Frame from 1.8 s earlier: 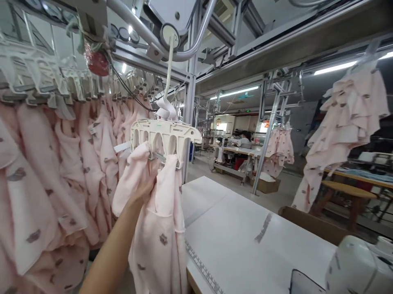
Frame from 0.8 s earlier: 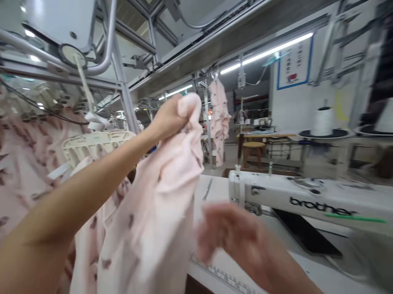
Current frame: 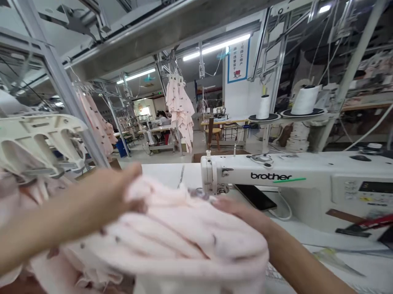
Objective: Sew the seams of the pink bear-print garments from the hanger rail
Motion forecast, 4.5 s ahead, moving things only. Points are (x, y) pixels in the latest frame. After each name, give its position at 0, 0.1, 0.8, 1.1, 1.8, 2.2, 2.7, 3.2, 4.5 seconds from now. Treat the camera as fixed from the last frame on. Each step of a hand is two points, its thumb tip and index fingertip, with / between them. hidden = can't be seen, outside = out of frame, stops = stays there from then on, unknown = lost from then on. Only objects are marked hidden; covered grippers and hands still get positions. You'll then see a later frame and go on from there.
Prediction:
pink bear-print garment: (181, 241) (183, 260) (217, 283) (217, 284) (214, 283) (210, 274) (208, 265) (209, 257) (213, 261)
left hand: (142, 198)/(141, 188) (148, 224)/(149, 215) (208, 248)/(214, 255) (208, 243)/(211, 246) (199, 244)/(206, 248) (199, 229)/(201, 220) (208, 217)/(207, 217) (209, 204)/(210, 208) (206, 200)/(210, 201)
right hand: (202, 208)/(196, 215) (204, 221)/(210, 237) (223, 243)/(216, 241) (213, 245)/(213, 246) (204, 244)/(207, 253) (206, 232)/(211, 246) (210, 218)/(211, 222) (218, 208)/(219, 210) (220, 204)/(221, 205)

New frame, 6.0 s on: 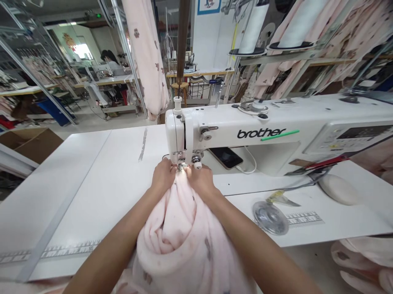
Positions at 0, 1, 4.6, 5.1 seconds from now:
pink bear-print garment: (181, 237) (180, 227) hidden hidden

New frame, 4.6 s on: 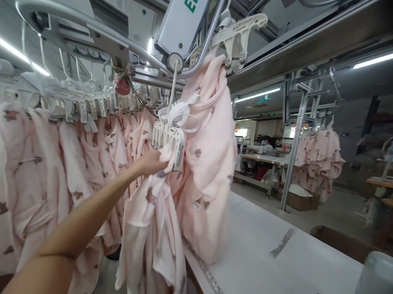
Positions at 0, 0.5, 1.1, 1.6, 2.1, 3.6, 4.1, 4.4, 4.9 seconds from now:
pink bear-print garment: (152, 233) (225, 220) outside outside outside outside outside outside outside
left hand: (166, 165)/(162, 168) (304, 103)/(310, 95) (256, 217)/(249, 179) outside outside outside outside outside outside

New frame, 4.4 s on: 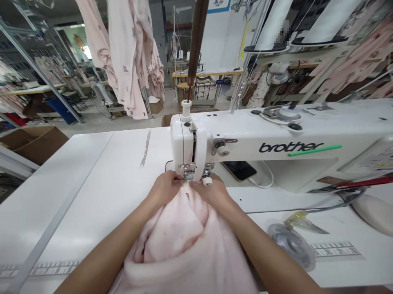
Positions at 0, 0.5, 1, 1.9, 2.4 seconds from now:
pink bear-print garment: (183, 245) (184, 236) (182, 245) (182, 242) (184, 244)
left hand: (180, 180)/(181, 184) (176, 182)/(179, 181) (177, 179)/(180, 180) (177, 176)/(181, 174) (176, 178)/(181, 175)
right hand: (193, 181)/(194, 181) (195, 180)/(196, 183) (194, 179)/(195, 180) (198, 175)/(196, 176) (199, 176)/(198, 179)

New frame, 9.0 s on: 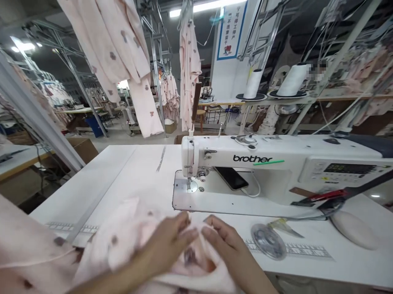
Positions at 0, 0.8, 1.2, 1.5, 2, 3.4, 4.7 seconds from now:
pink bear-print garment: (141, 249) (147, 260) (144, 249) (154, 251) (172, 245) (175, 241) (172, 247)
left hand: (197, 233)/(191, 239) (188, 231)/(197, 238) (181, 227)/(191, 233) (182, 208)/(186, 210) (190, 196)/(189, 198) (186, 185)/(187, 187) (186, 180)/(189, 180)
right hand: (202, 228)/(204, 240) (193, 225)/(198, 229) (185, 224)/(185, 231) (190, 219)/(191, 218) (197, 200)/(193, 202) (199, 188)/(198, 188) (198, 185)/(199, 187)

